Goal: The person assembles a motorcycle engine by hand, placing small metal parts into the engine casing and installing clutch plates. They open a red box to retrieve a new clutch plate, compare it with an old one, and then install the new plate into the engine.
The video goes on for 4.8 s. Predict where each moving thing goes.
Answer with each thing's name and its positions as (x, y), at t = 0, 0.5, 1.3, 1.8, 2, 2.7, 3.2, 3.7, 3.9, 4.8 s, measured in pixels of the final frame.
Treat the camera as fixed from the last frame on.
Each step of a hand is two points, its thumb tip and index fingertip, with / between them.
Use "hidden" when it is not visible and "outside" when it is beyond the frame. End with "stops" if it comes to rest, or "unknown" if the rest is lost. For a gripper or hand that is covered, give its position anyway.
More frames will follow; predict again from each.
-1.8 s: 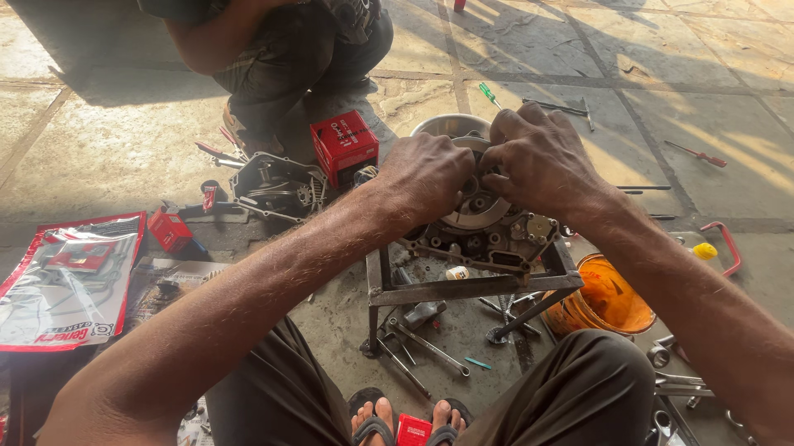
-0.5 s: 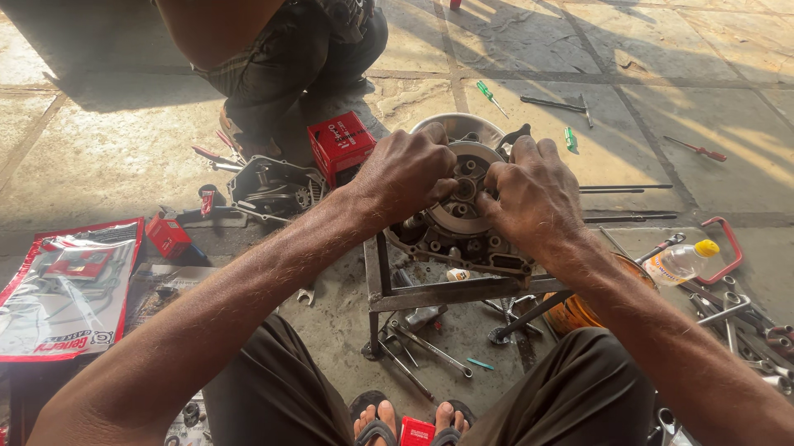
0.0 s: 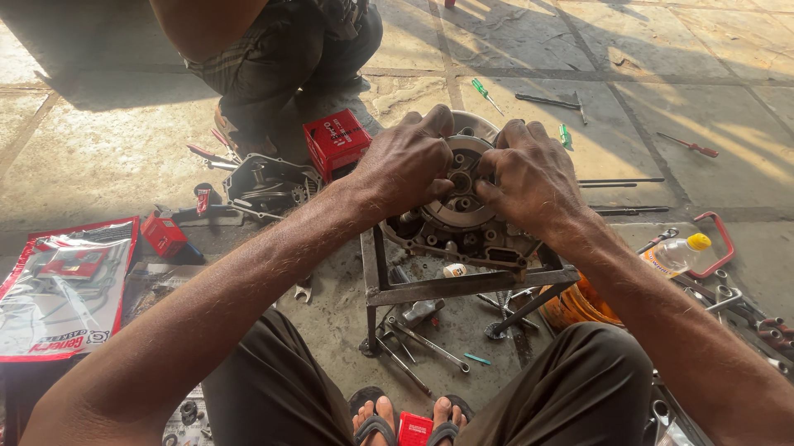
left hand: (448, 195)/(434, 181) (452, 187)/(442, 171) (453, 186)/(438, 174) (454, 181)/(442, 166) (455, 181)/(443, 165) (448, 178)/(438, 160) stops

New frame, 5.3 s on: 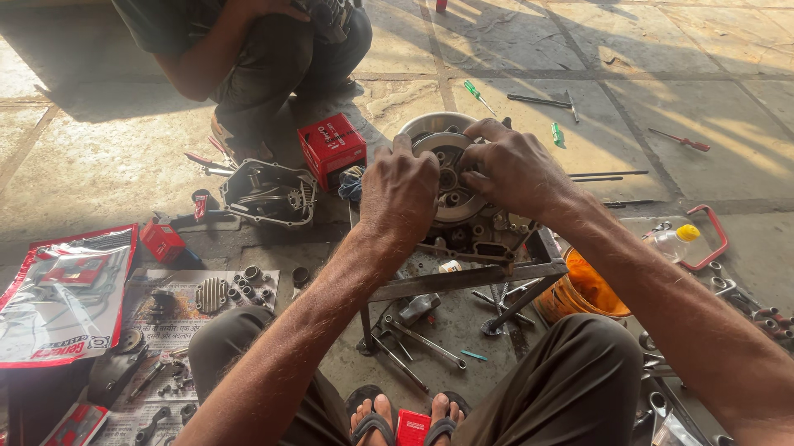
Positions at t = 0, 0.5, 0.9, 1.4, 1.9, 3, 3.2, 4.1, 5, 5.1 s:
left hand: (432, 178)/(422, 166) (433, 184)/(423, 171) (436, 185)/(429, 169) (430, 190)/(427, 172) (437, 196)/(429, 181) (433, 185)/(419, 170) (436, 184)/(417, 166) (435, 180)/(420, 171) stops
right hand: (464, 182)/(463, 168) (464, 179)/(466, 167) (464, 179)/(467, 168) (463, 177)/(464, 164) (456, 172)/(465, 170) (457, 184)/(469, 171) (458, 182)/(471, 172) (461, 186)/(473, 173) (443, 247)/(457, 168) (442, 244)/(456, 168)

